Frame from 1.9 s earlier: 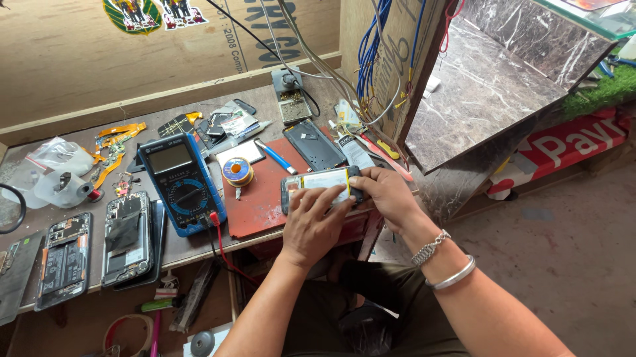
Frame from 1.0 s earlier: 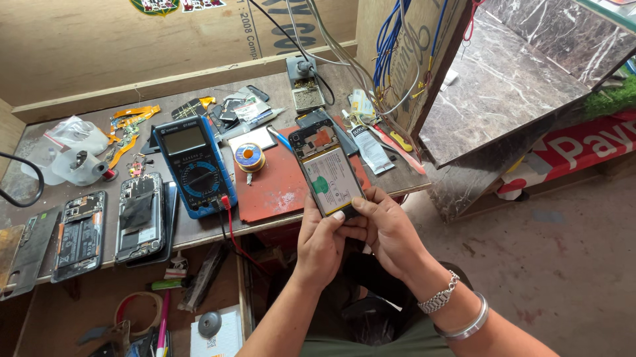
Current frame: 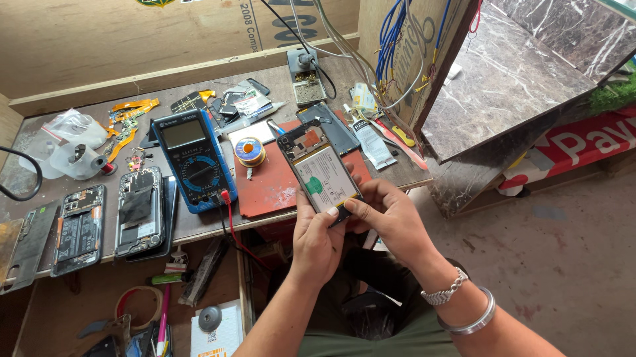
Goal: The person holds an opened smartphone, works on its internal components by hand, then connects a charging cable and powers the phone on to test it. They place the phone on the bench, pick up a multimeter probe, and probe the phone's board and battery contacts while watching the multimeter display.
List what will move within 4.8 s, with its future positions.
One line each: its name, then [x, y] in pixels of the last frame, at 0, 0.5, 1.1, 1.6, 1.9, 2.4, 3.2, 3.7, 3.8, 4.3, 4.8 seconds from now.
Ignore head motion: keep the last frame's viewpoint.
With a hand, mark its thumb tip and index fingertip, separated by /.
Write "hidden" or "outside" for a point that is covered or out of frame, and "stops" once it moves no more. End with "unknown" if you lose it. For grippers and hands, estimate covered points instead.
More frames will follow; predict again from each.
opened smartphone with exposed white battery: [320, 172] [322, 173] [322, 176] [321, 178] [318, 179] [320, 173] [322, 179] [322, 180] [321, 182] [322, 185] [291, 190]
left hand: [334, 214]/[321, 166] [333, 220]/[325, 167] [330, 219]/[327, 168] [332, 222]/[324, 170] [332, 224]/[318, 170] [338, 213]/[319, 173] [337, 215]/[329, 172] [339, 214]/[329, 171] [341, 218]/[327, 172] [322, 218]/[327, 171] [309, 226]/[290, 178]
right hand: [352, 204]/[355, 193] [365, 217]/[355, 200] [363, 223]/[354, 203] [367, 225]/[349, 213] [366, 226]/[349, 211] [362, 212]/[366, 198] [374, 203]/[363, 211] [366, 204]/[362, 208] [364, 206]/[364, 207] [363, 206]/[364, 207] [376, 195]/[369, 191]

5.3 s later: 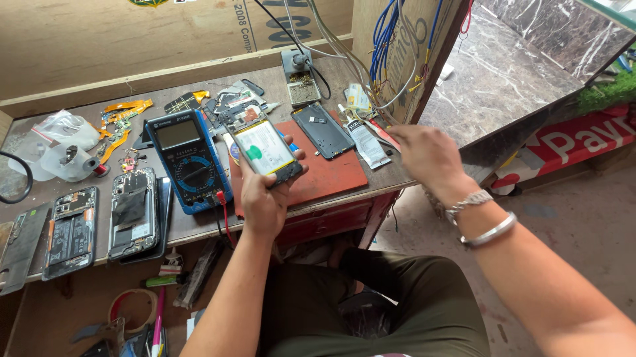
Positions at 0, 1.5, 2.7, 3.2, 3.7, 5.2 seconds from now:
red precision screwdriver: [379, 130] [368, 130] [352, 129] [346, 136] [326, 144] [300, 147]
right hand: [401, 140]/[390, 132] [366, 130]/[364, 126] [350, 133]/[362, 110] [347, 143]/[374, 111] [328, 151]/[346, 119] [311, 138]/[313, 123]

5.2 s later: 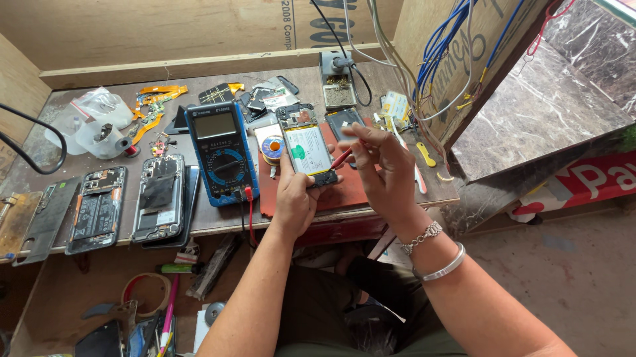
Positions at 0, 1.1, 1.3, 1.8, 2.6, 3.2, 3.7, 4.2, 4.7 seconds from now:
red precision screwdriver: [344, 157] [340, 156] [337, 159] [392, 144] [388, 144] [355, 151] [336, 154] stops
left hand: [309, 177]/[300, 133] [307, 176]/[299, 136] [307, 176]/[299, 135] [310, 179]/[298, 134] [310, 177]/[299, 134] [283, 153]/[304, 133] [269, 158]/[302, 136] [273, 157]/[313, 141] [274, 159]/[305, 138]
right hand: [352, 148]/[357, 133] [340, 147]/[348, 135] [336, 155]/[348, 122] [385, 148]/[412, 119] [380, 149]/[402, 120] [347, 157]/[379, 121] [331, 161]/[359, 124] [329, 161]/[358, 125] [327, 163]/[354, 126]

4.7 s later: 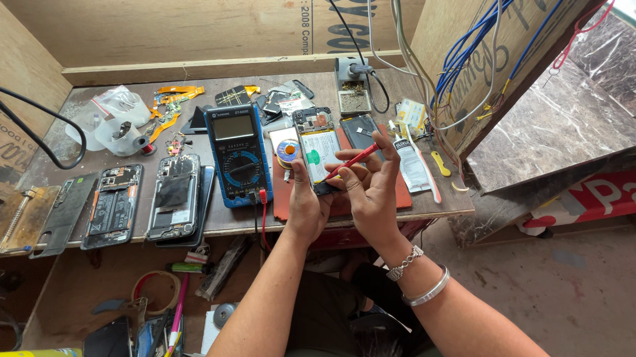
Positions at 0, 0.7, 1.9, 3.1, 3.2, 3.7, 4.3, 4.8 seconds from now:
red precision screwdriver: [351, 163] [330, 178] [329, 171] [400, 151] [393, 152] [395, 151] [384, 168] [379, 169]
right hand: [344, 171]/[372, 135] [332, 165]/[343, 153] [338, 165]/[344, 158] [398, 155]/[417, 132] [392, 156]/[408, 135] [392, 156]/[408, 136] [387, 171]/[414, 142] [381, 174]/[404, 144]

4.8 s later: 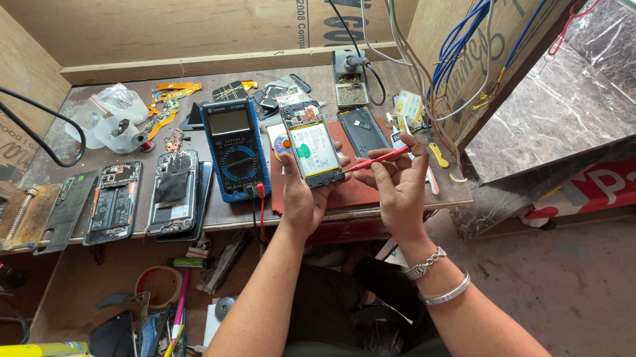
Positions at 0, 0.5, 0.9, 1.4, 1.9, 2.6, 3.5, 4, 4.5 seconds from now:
red precision screwdriver: [376, 160] [369, 163] [350, 164] [349, 163] [354, 163] [351, 163] [377, 151] [396, 142] [395, 142]
left hand: [279, 156]/[318, 135] [284, 157]/[321, 137] [284, 157]/[320, 138] [293, 152]/[321, 137] [300, 154]/[315, 135] stops
right hand: [377, 165]/[400, 135] [368, 169]/[384, 136] [353, 155]/[352, 131] [359, 157]/[359, 131] [353, 160]/[363, 130] [356, 160]/[357, 136] [375, 153]/[397, 121] [392, 144]/[406, 130] [390, 144]/[403, 131]

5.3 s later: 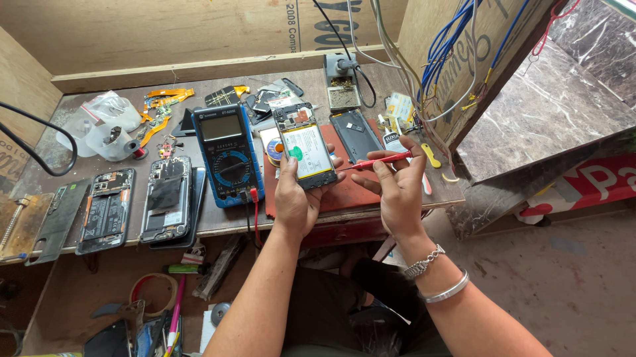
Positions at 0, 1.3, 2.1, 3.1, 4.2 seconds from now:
red precision screwdriver: [378, 161] [376, 160] [351, 161] [352, 153] [376, 143]
right hand: [379, 162]/[399, 138] [376, 161]/[395, 137] [361, 152]/[366, 125] [358, 146]/[359, 122] [379, 144]/[391, 124]

